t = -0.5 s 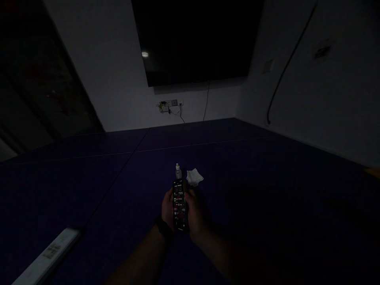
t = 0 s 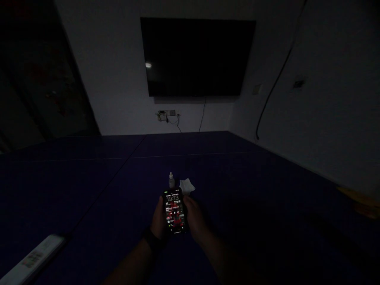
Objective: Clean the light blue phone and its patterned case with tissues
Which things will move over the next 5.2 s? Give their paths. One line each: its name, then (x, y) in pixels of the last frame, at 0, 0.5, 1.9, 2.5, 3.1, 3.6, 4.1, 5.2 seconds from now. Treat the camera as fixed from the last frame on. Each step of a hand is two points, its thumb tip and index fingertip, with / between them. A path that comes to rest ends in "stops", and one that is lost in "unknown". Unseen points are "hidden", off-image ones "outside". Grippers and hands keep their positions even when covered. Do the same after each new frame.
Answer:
light blue phone: (174, 211) (179, 212) hidden hidden hidden hidden (183, 233) (189, 235)
left hand: (165, 193)/(175, 194) (171, 205)/(173, 198) (179, 229)/(179, 236) (179, 227)/(175, 238) (178, 225)/(173, 236) (181, 229)/(175, 238) (181, 228)/(176, 237) (187, 216)/(183, 227)
right hand: (183, 194)/(178, 199) (190, 201)/(184, 200) (181, 228)/(178, 235) (183, 226)/(180, 233) (182, 227)/(179, 229) (183, 229)/(180, 234) (184, 227)/(181, 235) (182, 229)/(187, 222)

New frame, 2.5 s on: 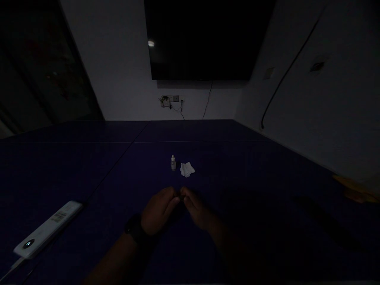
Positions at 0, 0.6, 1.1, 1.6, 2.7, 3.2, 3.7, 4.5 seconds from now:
light blue phone: hidden hidden hidden (182, 203) (187, 206) (195, 205) (193, 198) (187, 202)
patterned phone case: hidden hidden hidden hidden hidden hidden (185, 197) (163, 203)
left hand: (179, 198)/(175, 207) (178, 196)/(173, 206) (180, 199)/(176, 207) (181, 199)/(176, 206) (186, 191)/(182, 200) (193, 193)/(191, 200) (190, 204)/(184, 203) (170, 185)/(160, 183)
right hand: (183, 198)/(179, 204) (182, 198)/(179, 202) (182, 200)/(179, 205) (184, 198)/(181, 206) (181, 201)/(186, 196) (181, 206)/(192, 201) (182, 204)/(190, 183) (187, 179)/(181, 183)

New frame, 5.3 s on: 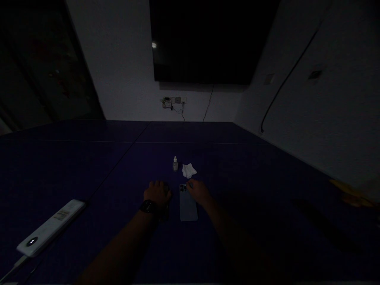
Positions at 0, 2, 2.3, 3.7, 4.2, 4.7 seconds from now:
white dropper cap: (175, 159) (176, 157) (177, 158) (187, 151) stops
left hand: (170, 192)/(164, 188) (175, 157)/(173, 154) (177, 158)/(176, 156) (186, 150)/(185, 147) stops
right hand: (184, 184)/(185, 182) (191, 161)/(189, 161) stops

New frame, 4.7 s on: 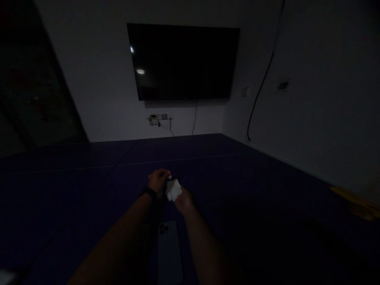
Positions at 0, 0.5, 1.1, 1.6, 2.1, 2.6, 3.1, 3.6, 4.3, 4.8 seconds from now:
patterned phone case: (137, 257) (137, 257) (137, 257) (137, 257) (137, 257) (137, 257) (138, 258) (136, 257) (135, 254) (133, 264)
white tissues: (173, 190) (174, 190) (175, 190) (174, 190) (174, 190) (181, 190) (188, 203) (185, 204) stops
white dropper cap: (170, 176) (154, 175) (155, 173) (158, 185) stops
left hand: (168, 171)/(167, 167) (153, 171)/(153, 168) (155, 170)/(154, 167) (159, 182)/(158, 179) (140, 206)/(138, 203) (132, 221)/(136, 216) outside/(136, 225) (137, 246)/(138, 223) (126, 237)/(135, 223) (125, 253)/(132, 227)
right hand: (178, 182)/(175, 181) (178, 182)/(175, 182) (179, 182)/(176, 181) (178, 183)/(176, 182) (177, 182)/(175, 182) (183, 183)/(182, 182) (190, 207)/(191, 202) (190, 198)/(187, 198) (186, 202)/(185, 200) (191, 199)/(190, 196)

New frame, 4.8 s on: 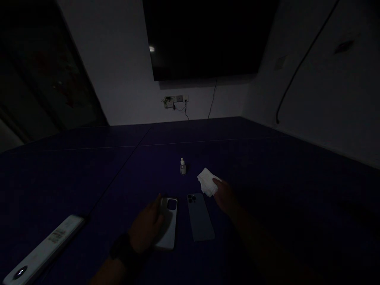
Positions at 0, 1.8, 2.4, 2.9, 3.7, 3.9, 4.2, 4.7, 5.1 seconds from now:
patterned phone case: (166, 223) (168, 223) (168, 214) stops
white tissues: (208, 182) (213, 182) (169, 220) (159, 218) (159, 218) (158, 219) stops
left hand: (161, 214)/(163, 195) (151, 238)/(155, 208) (155, 235)/(155, 207) stops
right hand: (215, 176)/(213, 174) (210, 178)/(214, 177) (171, 226)/(158, 226) (165, 224)/(152, 226) (166, 224)/(152, 229) (164, 224)/(150, 228) (164, 225)/(150, 229) stops

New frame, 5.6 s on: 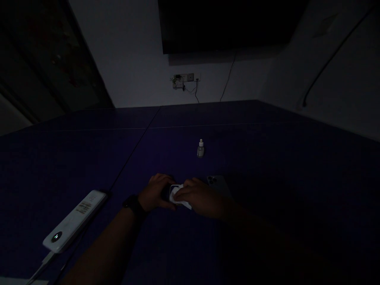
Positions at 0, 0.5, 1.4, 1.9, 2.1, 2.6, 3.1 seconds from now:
white tissues: (181, 198) (182, 198) (186, 199) (189, 197) (192, 198) (190, 199) (188, 199)
right hand: (185, 203)/(174, 205) (185, 205)/(175, 207) (193, 203)/(181, 206) (194, 201)/(183, 202) (196, 203)/(185, 207) (196, 204)/(183, 207) (196, 202)/(182, 204)

